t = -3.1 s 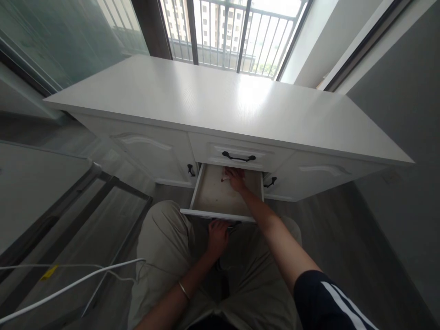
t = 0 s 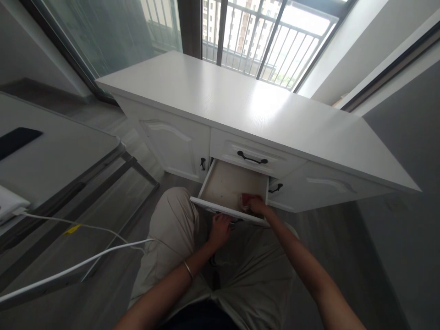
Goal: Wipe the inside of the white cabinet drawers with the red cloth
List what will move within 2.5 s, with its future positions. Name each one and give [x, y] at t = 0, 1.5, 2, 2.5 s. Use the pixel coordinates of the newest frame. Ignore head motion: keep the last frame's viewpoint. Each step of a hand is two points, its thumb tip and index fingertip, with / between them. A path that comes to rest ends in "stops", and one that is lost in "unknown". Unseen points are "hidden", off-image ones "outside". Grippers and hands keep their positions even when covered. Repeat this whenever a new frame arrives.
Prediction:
red cloth: [249, 201] hidden [258, 187] [255, 206]

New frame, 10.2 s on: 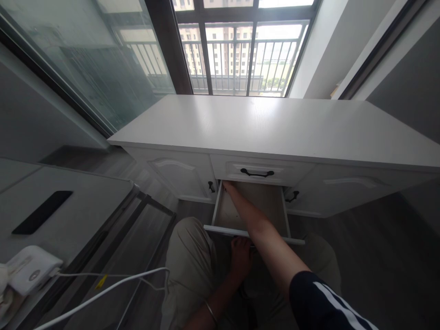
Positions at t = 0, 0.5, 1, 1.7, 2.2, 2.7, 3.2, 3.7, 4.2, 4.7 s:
red cloth: hidden hidden [248, 197] [323, 234] [336, 241] [332, 239] [327, 238] [315, 234] [325, 209] [291, 111]
white drawer with black handle: [252, 218] [251, 218] [251, 219] [251, 220] [251, 211] [252, 198] stops
left hand: [248, 252]/[254, 245] [248, 253]/[255, 246] [248, 253]/[256, 245] [255, 247]/[258, 244] [255, 230]/[255, 227] [255, 209]/[255, 208] [256, 196]/[254, 197] [256, 196]/[253, 197] [229, 215]/[230, 208] [214, 230]/[217, 224]

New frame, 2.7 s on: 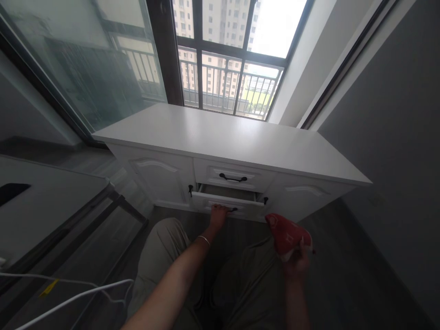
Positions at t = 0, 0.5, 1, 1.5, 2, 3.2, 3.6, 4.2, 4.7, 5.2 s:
red cloth: [288, 235] [285, 234] [276, 230] [282, 208] [259, 130] [239, 145] stops
left hand: [230, 213]/[230, 212] [232, 201]/[231, 202] [232, 201]/[229, 202] [206, 216]/[207, 210] [189, 229]/[193, 224] [195, 229]/[199, 226] [193, 228]/[197, 224] [190, 224]/[192, 221] [188, 224]/[190, 220] [183, 223]/[185, 219]
right hand: [300, 240]/[297, 232] [297, 238]/[294, 230] [285, 238]/[282, 232] [289, 216]/[291, 210] [249, 140]/[250, 123] [227, 176]/[220, 170] unknown

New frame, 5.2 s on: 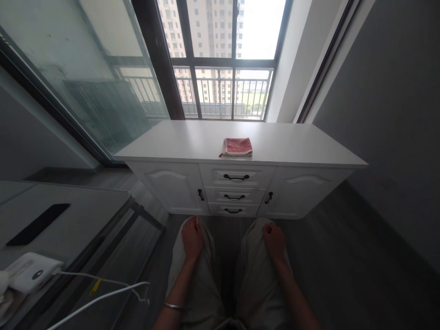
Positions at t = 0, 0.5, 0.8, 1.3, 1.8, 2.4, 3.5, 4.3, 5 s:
left hand: [198, 221]/[199, 218] [190, 222]/[193, 219] [191, 222]/[194, 219] [195, 222]/[197, 222] [197, 224]/[199, 226] stops

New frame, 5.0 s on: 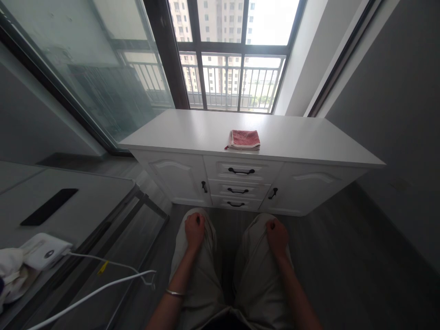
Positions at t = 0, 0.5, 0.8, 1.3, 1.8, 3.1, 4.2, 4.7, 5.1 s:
white drawer with black handle: [241, 170] [241, 170] [241, 170] [241, 170] [241, 170] [241, 171] [243, 199] stops
left hand: [201, 216]/[202, 219] [201, 216]/[202, 220] [201, 216]/[202, 220] [199, 216]/[201, 220] [200, 216]/[201, 220] [247, 172]/[246, 170] [249, 220]/[251, 217] stops
right hand: [270, 222]/[271, 229] [270, 223]/[271, 229] [271, 223]/[272, 229] [270, 223]/[271, 229] [270, 222]/[271, 229] [265, 225]/[266, 220] [270, 235]/[277, 224] [305, 227]/[306, 225] [234, 134]/[239, 128]

